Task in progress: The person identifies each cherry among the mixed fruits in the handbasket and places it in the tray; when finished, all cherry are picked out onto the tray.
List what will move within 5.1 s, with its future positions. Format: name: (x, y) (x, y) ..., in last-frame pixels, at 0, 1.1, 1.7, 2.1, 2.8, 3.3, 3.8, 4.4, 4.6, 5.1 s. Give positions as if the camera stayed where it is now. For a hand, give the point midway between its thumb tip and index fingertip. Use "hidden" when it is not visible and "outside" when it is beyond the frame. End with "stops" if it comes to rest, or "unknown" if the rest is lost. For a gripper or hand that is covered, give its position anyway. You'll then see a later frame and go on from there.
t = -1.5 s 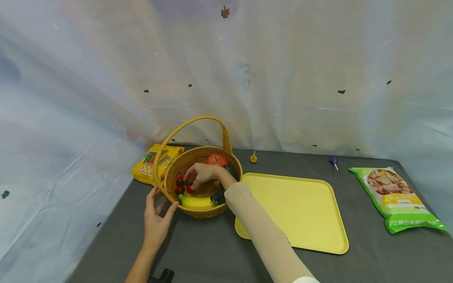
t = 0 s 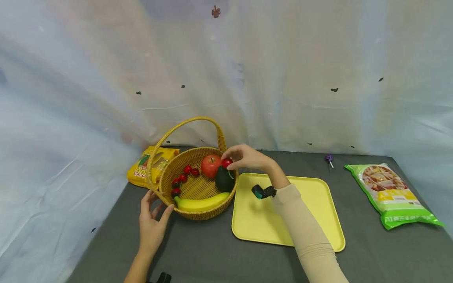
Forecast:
red cherry: (226, 163) (245, 179) stops
dark red cherry: (176, 193) (176, 193) (176, 193) (176, 193) (176, 193) hidden hidden (174, 198) (174, 199) (194, 181)
right hand: (221, 165) (241, 180) (241, 182) (241, 180) (187, 166) (165, 189) (168, 192) (169, 198) (170, 200) (190, 182)

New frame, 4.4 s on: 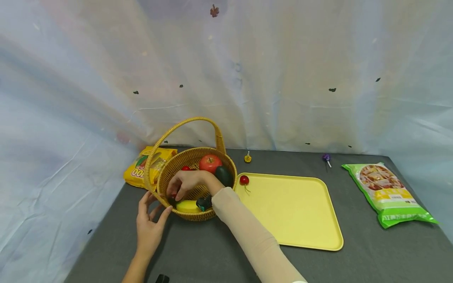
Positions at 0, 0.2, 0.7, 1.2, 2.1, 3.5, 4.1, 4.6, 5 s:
dark red cherry: (172, 199) (172, 200) (192, 181) (260, 174) (260, 181) stops
right hand: (167, 199) (168, 201) (188, 183) (255, 173) (257, 181) (227, 162) (170, 174) (170, 185) (169, 194)

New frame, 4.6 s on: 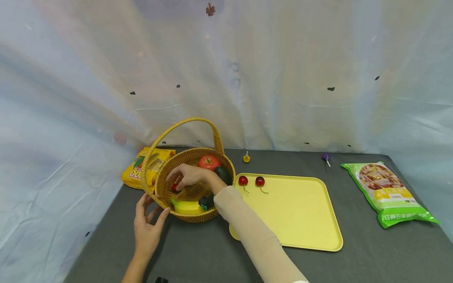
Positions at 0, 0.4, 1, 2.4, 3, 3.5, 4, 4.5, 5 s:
red cherry: (175, 188) (172, 194) (172, 196) (279, 181) (266, 223) (266, 223) (266, 232) (266, 226) (276, 182)
right hand: (168, 186) (167, 195) (166, 198) (274, 178) (269, 188) (259, 222) (258, 233) (260, 229) (271, 183)

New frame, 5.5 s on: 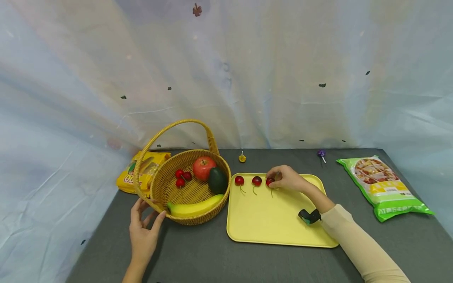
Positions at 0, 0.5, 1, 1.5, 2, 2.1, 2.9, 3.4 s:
red cherry: (180, 183) (180, 183) (180, 183) (180, 183) (176, 183) (176, 183) (177, 190) (211, 161)
right hand: (265, 182) (267, 179) (232, 165) (168, 177) (166, 187) (167, 189) (170, 191) (200, 162)

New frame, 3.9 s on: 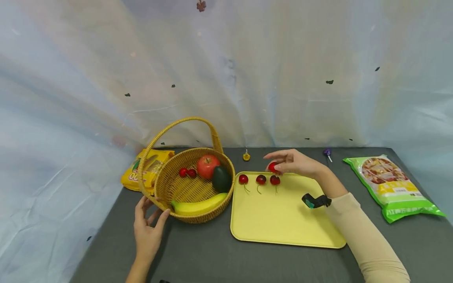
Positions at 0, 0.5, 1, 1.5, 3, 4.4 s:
red cherry: hidden (292, 172) (293, 176) (290, 182) stops

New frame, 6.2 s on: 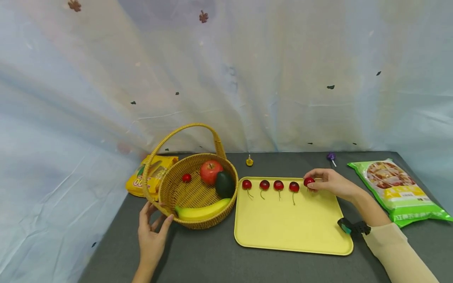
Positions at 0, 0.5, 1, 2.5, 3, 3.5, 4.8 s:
right hand: (304, 182) (303, 188) (304, 189) (182, 174) (166, 173) (170, 176) (188, 181)

